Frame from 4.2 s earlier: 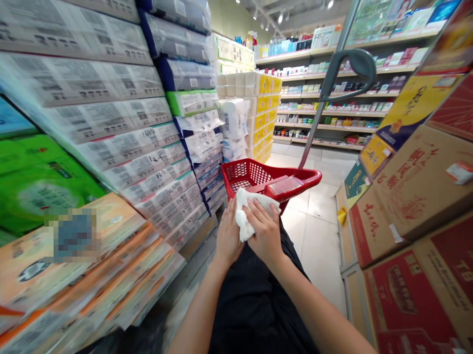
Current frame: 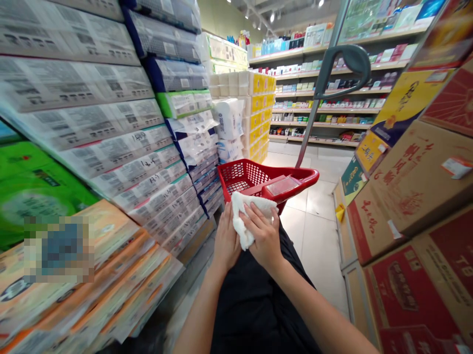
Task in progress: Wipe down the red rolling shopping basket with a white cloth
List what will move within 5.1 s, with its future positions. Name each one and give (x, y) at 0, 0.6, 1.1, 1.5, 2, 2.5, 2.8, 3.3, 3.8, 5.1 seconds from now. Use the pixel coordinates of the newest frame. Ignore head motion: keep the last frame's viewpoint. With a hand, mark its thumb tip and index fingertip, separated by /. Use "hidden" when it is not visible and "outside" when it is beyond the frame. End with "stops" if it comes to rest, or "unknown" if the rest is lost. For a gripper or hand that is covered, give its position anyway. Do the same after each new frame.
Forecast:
white cloth: (249, 215) (270, 205) (276, 204) (259, 209) (279, 201) (256, 211) (279, 205) (254, 212) (284, 200) (255, 216)
right hand: (242, 228)/(235, 214) (267, 216)/(259, 201) (275, 215)/(267, 201) (255, 221)/(247, 206) (281, 212)/(271, 199) (252, 223)/(244, 208) (279, 216)/(270, 204) (252, 224)/(244, 210) (283, 212)/(277, 198) (254, 229)/(246, 216)

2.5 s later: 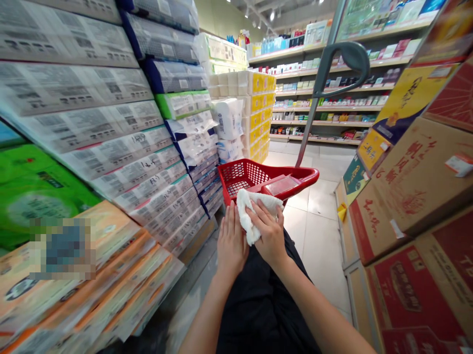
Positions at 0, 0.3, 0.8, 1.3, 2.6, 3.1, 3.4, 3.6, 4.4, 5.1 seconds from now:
white cloth: (254, 211) (277, 205) (253, 213) (283, 200) (253, 217) (272, 206) (254, 217) (271, 209) (272, 205) (266, 206)
right hand: (251, 223)/(242, 208) (278, 216)/(269, 204) (250, 224)/(243, 210) (282, 212)/(275, 198) (253, 229)/(244, 216) (268, 221)/(260, 205) (254, 228)/(245, 216) (271, 220)/(263, 207) (271, 216)/(263, 203) (265, 217)/(257, 205)

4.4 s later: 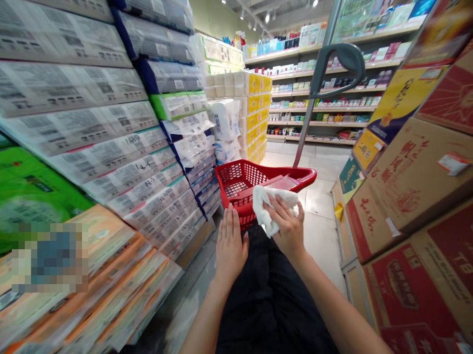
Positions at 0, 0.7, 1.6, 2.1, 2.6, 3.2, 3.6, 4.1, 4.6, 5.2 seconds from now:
white cloth: (271, 206) (264, 208) (270, 207) (250, 214) (280, 200) (273, 206) (253, 216) (281, 201) (250, 218) (274, 204)
right hand: (269, 217)/(262, 204) (263, 219)/(255, 207) (269, 216)/(260, 203) (246, 227)/(238, 213) (279, 212)/(272, 196) (273, 216)/(265, 203) (252, 228)/(242, 212) (281, 212)/(273, 198) (246, 230)/(238, 216) (272, 218)/(264, 202)

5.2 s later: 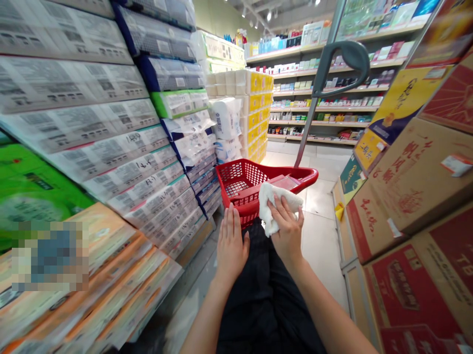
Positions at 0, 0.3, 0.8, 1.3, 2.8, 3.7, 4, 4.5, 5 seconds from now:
white cloth: (276, 204) (251, 217) (278, 201) (252, 215) (274, 204) (256, 212) (257, 214) (250, 216) (258, 212)
right hand: (273, 218)/(265, 202) (246, 230)/(239, 216) (281, 214)/(271, 199) (248, 228)/(240, 215) (272, 217)/(264, 200) (254, 224)/(245, 209) (257, 225)/(248, 213) (247, 228)/(239, 213) (255, 224)/(245, 209)

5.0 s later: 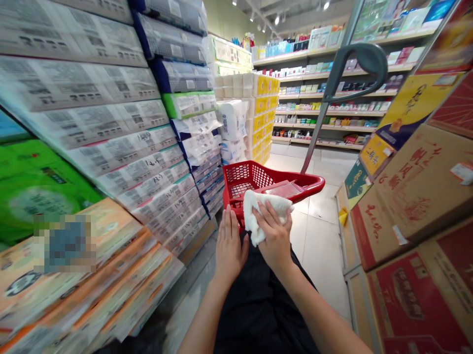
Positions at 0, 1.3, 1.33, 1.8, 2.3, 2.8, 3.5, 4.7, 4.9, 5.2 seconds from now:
white cloth: (262, 212) (280, 214) (285, 213) (287, 210) (306, 206) (271, 217) (273, 218) (273, 215) (277, 213) (305, 205)
left hand: (246, 234)/(235, 212) (252, 229)/(255, 209) stops
right hand: (259, 224)/(250, 209) (279, 226)/(272, 211) (285, 224)/(278, 209) (281, 225)/(278, 206) (304, 218)/(299, 204) (265, 231)/(260, 217) (269, 230)/(264, 215) (264, 224)/(261, 206) (272, 223)/(268, 204) (299, 217)/(304, 195)

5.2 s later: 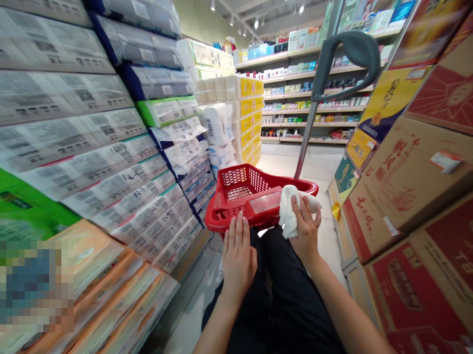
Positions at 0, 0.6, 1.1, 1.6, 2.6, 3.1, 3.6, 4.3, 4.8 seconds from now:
white cloth: (296, 208) (280, 218) (267, 223) (294, 215) (302, 210) (266, 226) (283, 216) (298, 210) (271, 225)
right hand: (291, 221)/(294, 198) (276, 230)/(274, 210) (259, 237)/(257, 214) (289, 228)/(289, 206) (297, 224)/(299, 201) (261, 239)/(254, 219) (277, 233)/(275, 208) (293, 226)/(293, 203) (266, 237)/(260, 218)

